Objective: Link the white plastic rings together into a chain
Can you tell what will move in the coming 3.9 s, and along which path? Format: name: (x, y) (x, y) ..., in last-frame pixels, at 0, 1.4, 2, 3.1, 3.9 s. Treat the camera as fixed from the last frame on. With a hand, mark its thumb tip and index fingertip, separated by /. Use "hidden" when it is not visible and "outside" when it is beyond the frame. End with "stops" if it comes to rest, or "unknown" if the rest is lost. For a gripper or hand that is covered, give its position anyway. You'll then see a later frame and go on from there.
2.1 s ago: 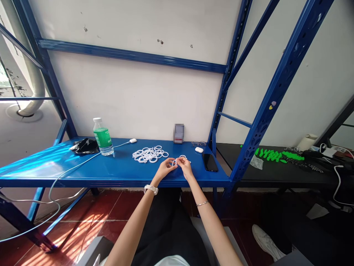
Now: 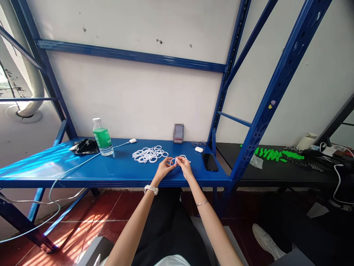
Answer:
left hand: (177, 164)/(174, 159) (177, 165)/(174, 160) (177, 165)/(175, 160) (174, 159)/(172, 167) (171, 157)/(171, 167)

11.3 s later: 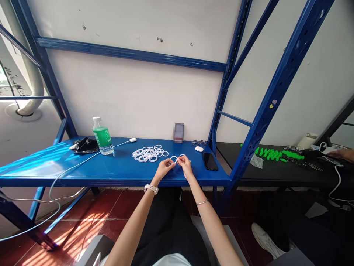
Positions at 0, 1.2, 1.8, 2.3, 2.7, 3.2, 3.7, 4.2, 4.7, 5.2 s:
left hand: (177, 163)/(174, 165) (175, 161)/(173, 162) (174, 160)/(173, 163) (172, 158)/(172, 164) (173, 158)/(172, 163) (177, 163)/(174, 156) stops

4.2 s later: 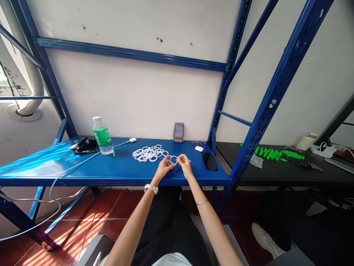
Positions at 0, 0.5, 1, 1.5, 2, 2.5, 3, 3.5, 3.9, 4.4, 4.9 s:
left hand: (177, 163)/(174, 157) (177, 163)/(174, 158) (177, 163)/(174, 157) (176, 161)/(175, 163) stops

